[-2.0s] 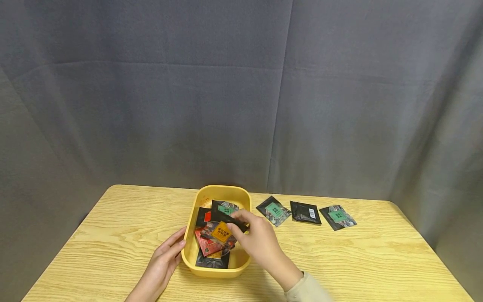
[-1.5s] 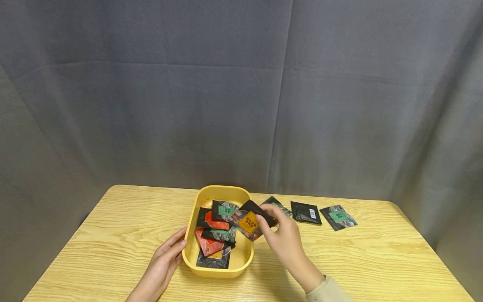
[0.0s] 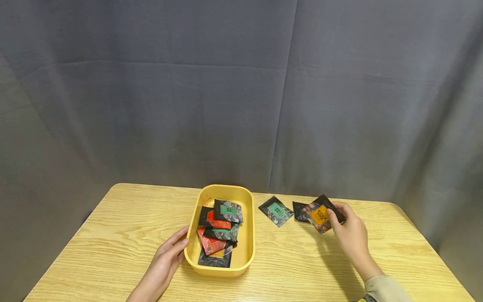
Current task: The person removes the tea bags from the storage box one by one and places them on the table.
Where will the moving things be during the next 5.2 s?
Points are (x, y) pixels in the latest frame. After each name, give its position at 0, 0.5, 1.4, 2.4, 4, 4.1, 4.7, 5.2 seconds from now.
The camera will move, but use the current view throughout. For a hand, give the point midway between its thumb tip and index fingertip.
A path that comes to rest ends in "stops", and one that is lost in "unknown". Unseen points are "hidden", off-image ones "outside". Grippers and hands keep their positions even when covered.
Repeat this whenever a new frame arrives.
black tea bag with orange label: (322, 214) (340, 215) (373, 216) (375, 223) stops
right hand: (325, 204) (344, 205) (380, 209) (378, 222) (348, 208) (344, 207) (313, 205) (287, 204)

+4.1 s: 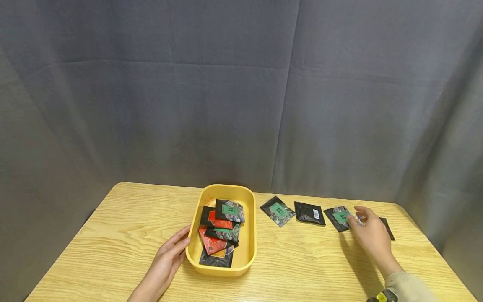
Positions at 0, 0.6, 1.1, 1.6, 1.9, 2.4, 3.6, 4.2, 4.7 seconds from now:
right hand: (346, 208) (315, 205) (289, 204) (263, 201) (250, 202) (234, 207) (230, 211) (231, 203) (232, 203)

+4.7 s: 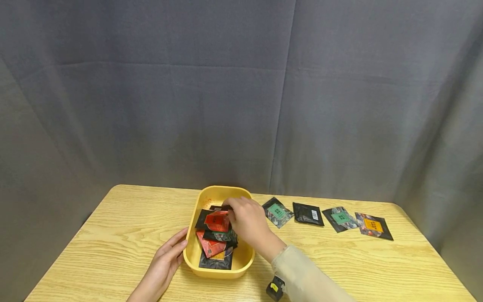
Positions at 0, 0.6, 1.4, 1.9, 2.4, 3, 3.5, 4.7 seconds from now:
black tea bag with green label: (223, 208) (241, 211) (275, 216) (280, 225) (276, 233) (275, 238) stops
right hand: (230, 205) (245, 209) (277, 214) (283, 221) (281, 231) (278, 241) (274, 228) (228, 219)

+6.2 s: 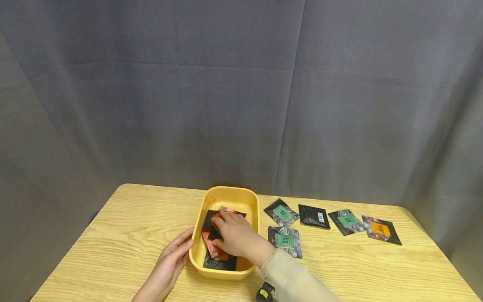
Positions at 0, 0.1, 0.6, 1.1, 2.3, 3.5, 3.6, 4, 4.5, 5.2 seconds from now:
red and black tea bag: (215, 221) (215, 221) (213, 228) (214, 226) (217, 227) (262, 224) (267, 225) (289, 227) (303, 235) (313, 241)
right hand: (216, 227) (216, 226) (217, 227) (218, 227) (224, 222) (270, 220) (275, 221) (294, 224) (306, 230) (317, 238)

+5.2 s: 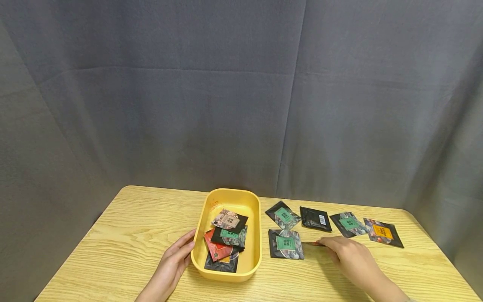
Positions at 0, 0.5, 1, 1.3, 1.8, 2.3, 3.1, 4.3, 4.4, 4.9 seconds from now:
right hand: (318, 240) (316, 246) (315, 248) (313, 249) (308, 248) (296, 241) (264, 235) (233, 225) (231, 225) (225, 225)

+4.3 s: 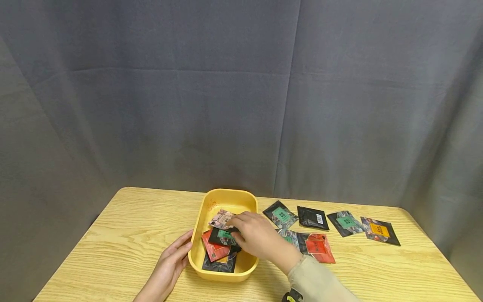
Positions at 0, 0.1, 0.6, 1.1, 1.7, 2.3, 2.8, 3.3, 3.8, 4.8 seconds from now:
beige and black tea bag: (223, 220) (223, 220) (219, 219) (218, 220) (217, 220) (219, 220) (218, 222) (223, 228) (232, 235) (274, 241)
right hand: (231, 225) (229, 225) (223, 225) (224, 225) (224, 222) (225, 217) (224, 220) (228, 226) (238, 231) (277, 235)

